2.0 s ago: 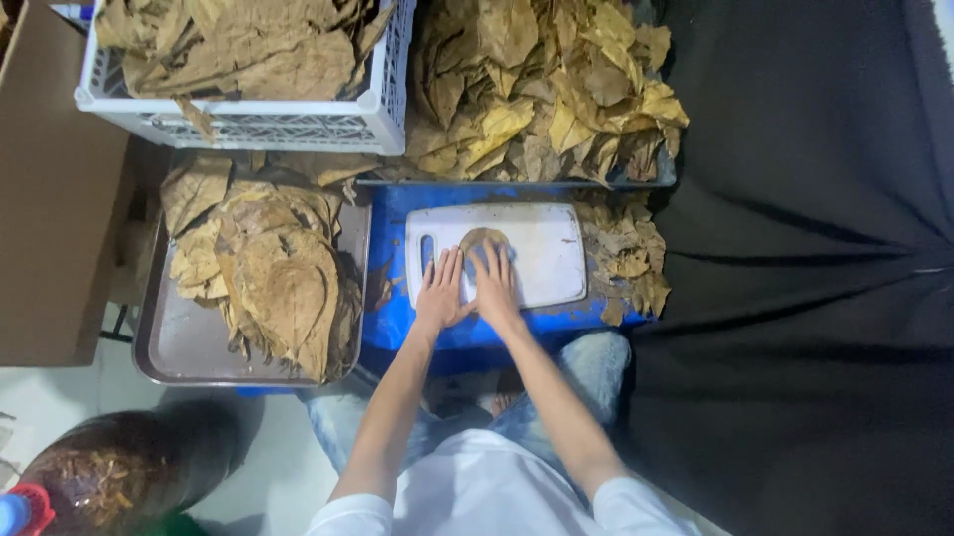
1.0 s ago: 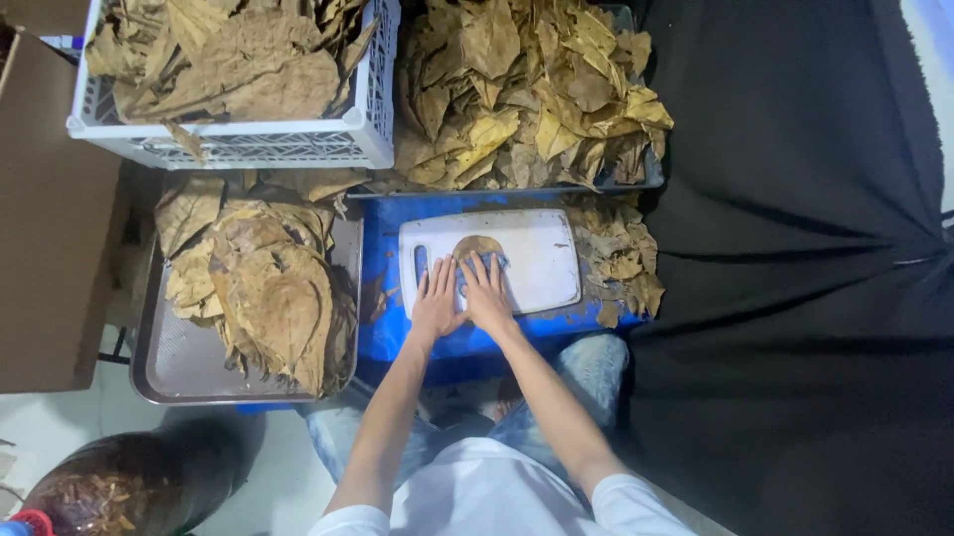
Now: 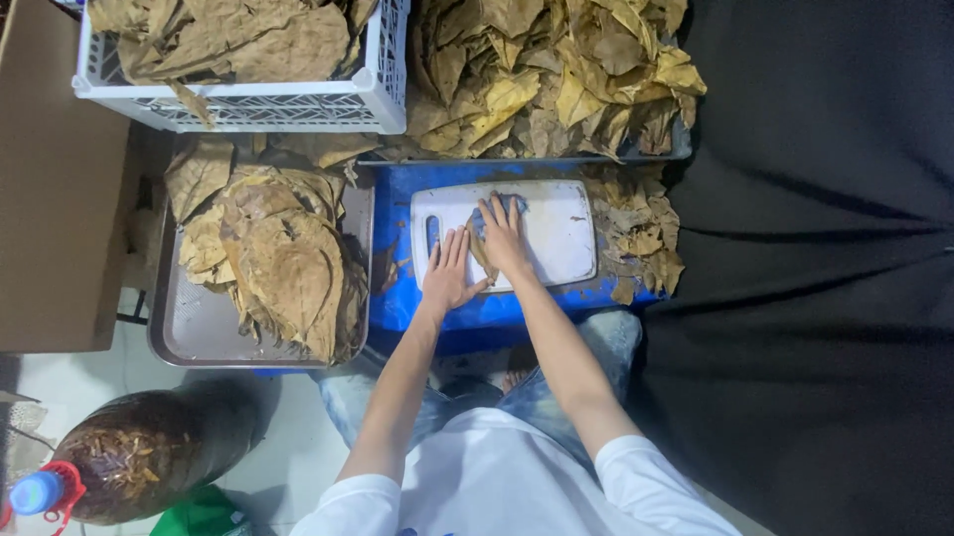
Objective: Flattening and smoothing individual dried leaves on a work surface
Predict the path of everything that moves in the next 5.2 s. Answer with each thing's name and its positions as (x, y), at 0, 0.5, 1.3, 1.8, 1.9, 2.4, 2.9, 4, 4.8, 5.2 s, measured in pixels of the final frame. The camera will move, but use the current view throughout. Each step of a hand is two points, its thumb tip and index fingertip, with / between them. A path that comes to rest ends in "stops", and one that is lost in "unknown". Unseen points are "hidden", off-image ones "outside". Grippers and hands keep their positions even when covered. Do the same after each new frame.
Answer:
blue-gray cloth: (499, 211) (493, 225) (496, 215) (498, 248) (495, 234) (500, 239) (493, 210) (499, 255) (496, 241) (489, 217)
right hand: (487, 227)/(479, 200) (483, 247)/(469, 217) (488, 246)/(477, 207) (491, 282)/(478, 241) (487, 274)/(475, 227) (493, 271)/(475, 235) (469, 238)/(470, 204) (492, 276)/(477, 250) (483, 260)/(468, 238) (475, 237)/(464, 211)

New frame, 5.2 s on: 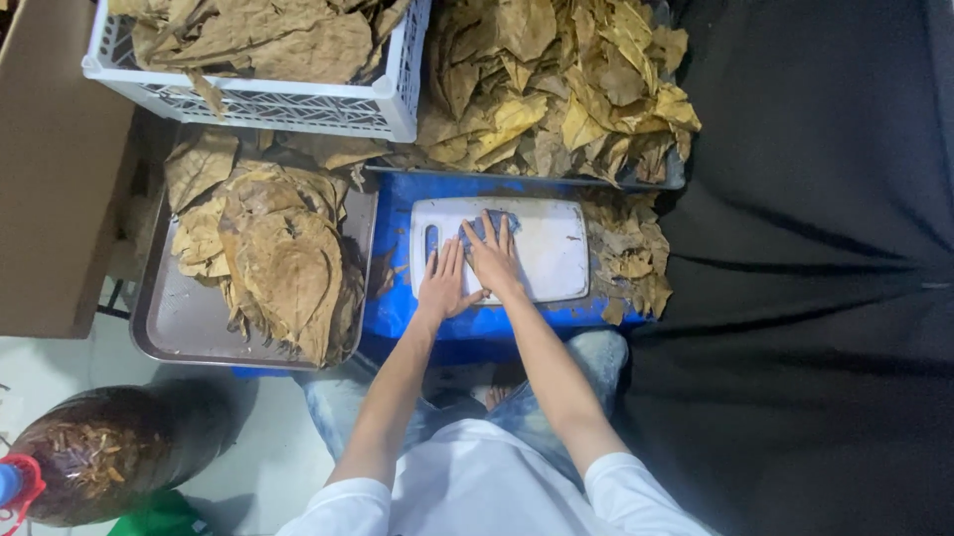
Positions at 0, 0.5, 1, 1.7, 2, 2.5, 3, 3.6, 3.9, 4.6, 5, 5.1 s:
blue-gray cloth: (487, 229) (496, 243) (498, 265) (498, 259) (505, 245) (499, 268) (505, 228) (490, 232) (495, 246) (497, 238) (503, 232) (503, 228)
right hand: (473, 248)/(463, 222) (480, 267)/(473, 235) (485, 285)/(475, 258) (486, 277)/(473, 253) (498, 265)/(481, 246) (496, 291)/(472, 277) (494, 243)/(485, 224) (475, 249)/(469, 243) (481, 264)/(476, 259) (482, 253)/(479, 245) (486, 254)/(487, 245) (486, 243)/(488, 234)

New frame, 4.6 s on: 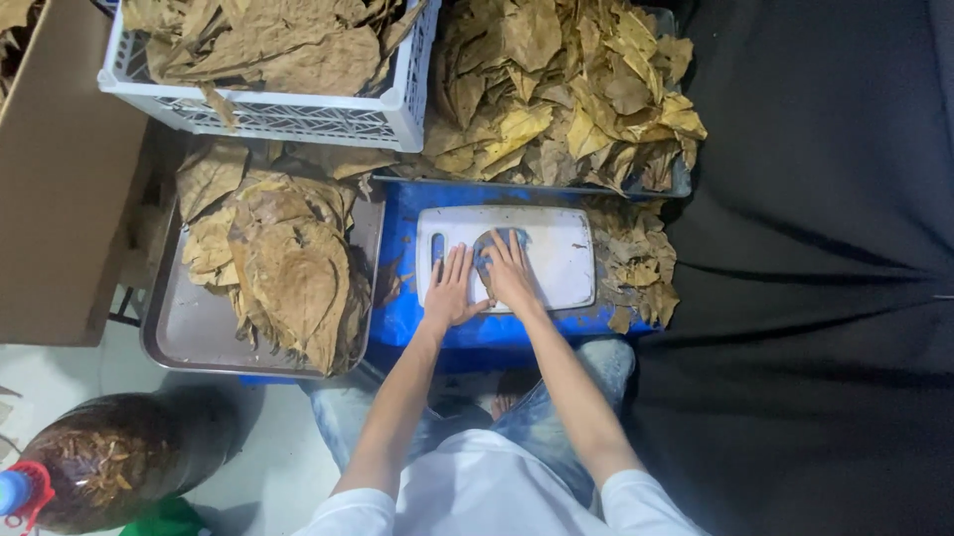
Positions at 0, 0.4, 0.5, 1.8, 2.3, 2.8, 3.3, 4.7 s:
blue-gray cloth: (502, 249) (509, 242) (508, 238) (525, 258) (534, 235) (504, 244) (495, 274) (498, 277)
brown teardrop-shaped dried leaf: (487, 262) (490, 263) (491, 264) (496, 266) (502, 264) (493, 264) (501, 259) (505, 255)
right hand: (488, 263)/(484, 256) (492, 264)/(492, 255) (492, 253)/(493, 244) (503, 274)/(511, 273) (525, 241)/(524, 225) (489, 252)/(491, 228) (490, 288)/(487, 263) (486, 292)/(485, 265)

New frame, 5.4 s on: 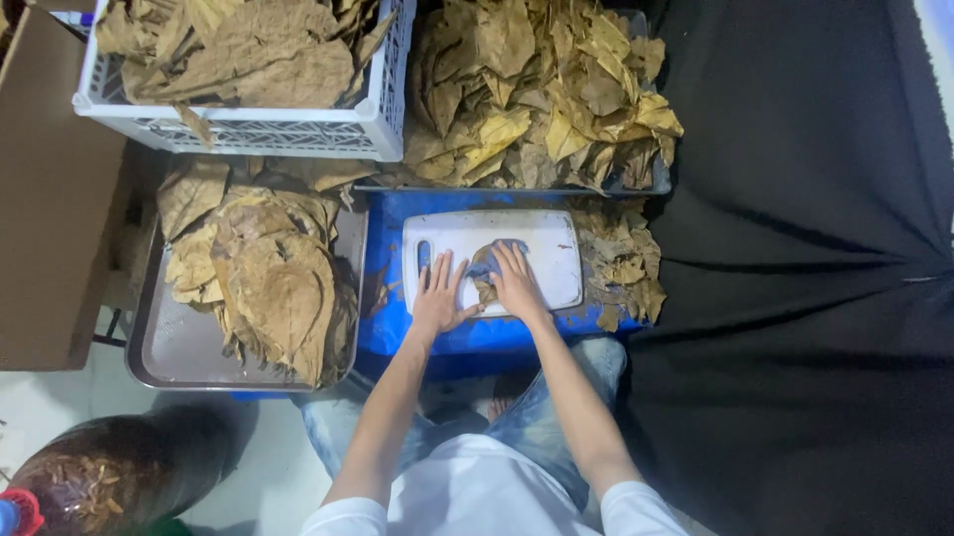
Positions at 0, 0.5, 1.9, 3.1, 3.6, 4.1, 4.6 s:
blue-gray cloth: (501, 258) (546, 254) (558, 255) (558, 255) (558, 255) (558, 255) (555, 247)
brown teardrop-shaped dried leaf: (486, 271) (505, 274) (362, 312) hidden hidden hidden hidden
wrinkled tan dried leaf: hidden hidden hidden hidden hidden (589, 99) (482, 280)
left hand: (482, 309)/(466, 260) (474, 308)/(459, 258) (337, 335)/(331, 323) (478, 254)/(477, 233) (546, 191)/(564, 155) (516, 158)/(505, 134) (468, 290)/(460, 281)
right hand: (493, 274)/(491, 249) (546, 261)/(542, 248) (394, 320)/(404, 287) (509, 262)/(510, 243) (576, 136)/(578, 126) (630, 128)/(625, 100) (545, 250)/(559, 223)

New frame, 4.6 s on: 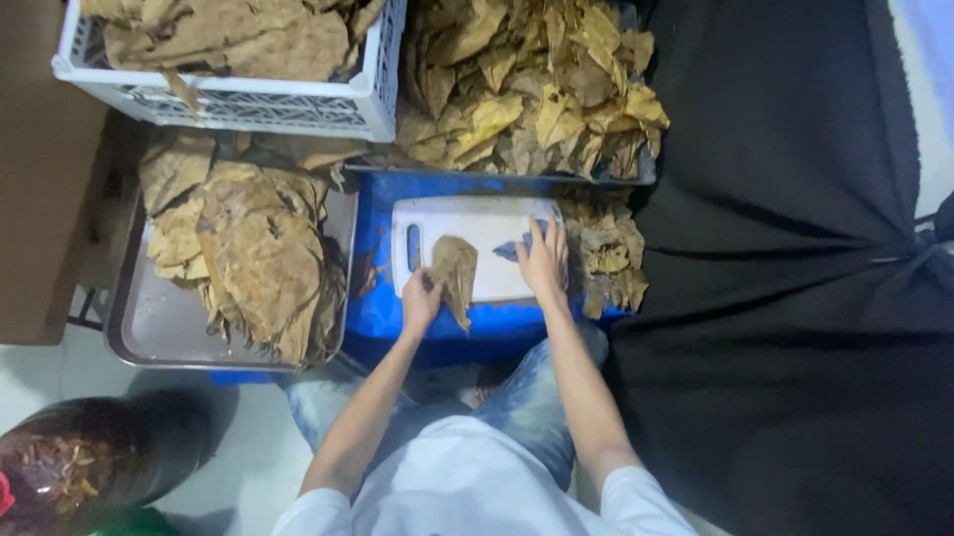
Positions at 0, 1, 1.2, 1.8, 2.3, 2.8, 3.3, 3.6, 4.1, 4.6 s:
blue-gray cloth: (526, 243) (515, 273) (513, 280) (467, 266) (465, 280) (453, 242) (459, 254) (458, 244) (475, 241) (466, 279)
wrinkled tan dried leaf: (455, 274) (465, 268) (463, 267) (463, 257) (464, 260) (462, 266) (465, 259) (465, 264) (459, 265) (470, 258)
left hand: (442, 284)/(434, 275) (465, 303)/(460, 272) (468, 303)/(463, 270) (458, 310)/(445, 261) (461, 314)/(444, 262) (465, 312)/(441, 260) (464, 313)/(444, 258) (464, 308)/(442, 258) (466, 306)/(452, 260) (463, 310)/(450, 261)
right hand: (515, 246)/(529, 219) (499, 277)/(499, 263) (499, 283)/(499, 275) (452, 292)/(446, 261) (461, 301)/(454, 272) (447, 258)/(442, 230) (449, 280)/(441, 253) (452, 265)/(447, 239) (462, 259)/(465, 234) (461, 303)/(453, 281)

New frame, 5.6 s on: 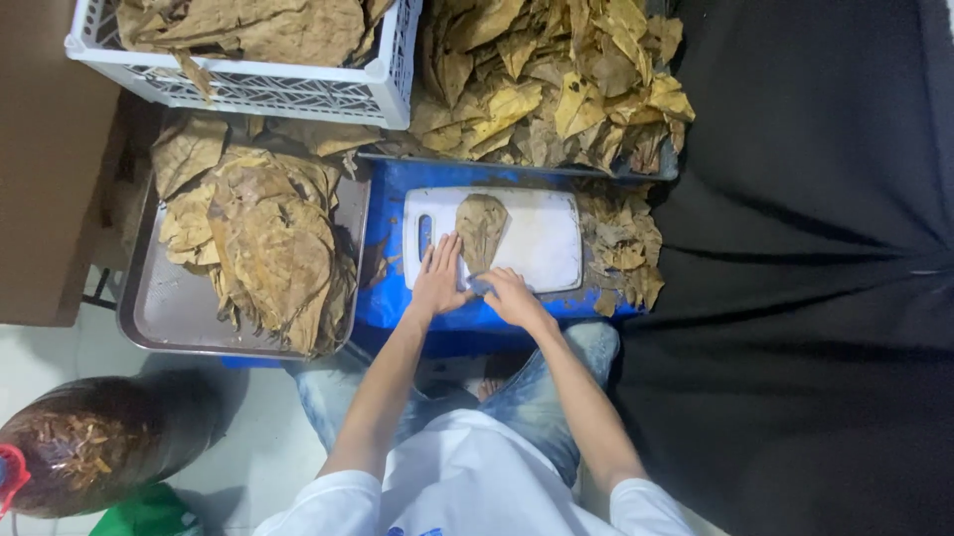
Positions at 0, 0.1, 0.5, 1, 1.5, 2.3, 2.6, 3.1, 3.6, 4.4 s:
blue-gray cloth: (483, 283) (493, 256) (469, 236) (479, 251) (493, 235) (485, 259) (484, 239) (482, 262) (483, 230) (483, 251)
right hand: (488, 293)/(477, 278) (491, 263)/(492, 241) (465, 259)/(460, 234) (477, 269)/(467, 245) (480, 251)/(483, 226) (483, 277)/(477, 251) (480, 254)/(478, 228) (473, 284)/(476, 257) (473, 246)/(479, 220) (473, 270)/(476, 243)

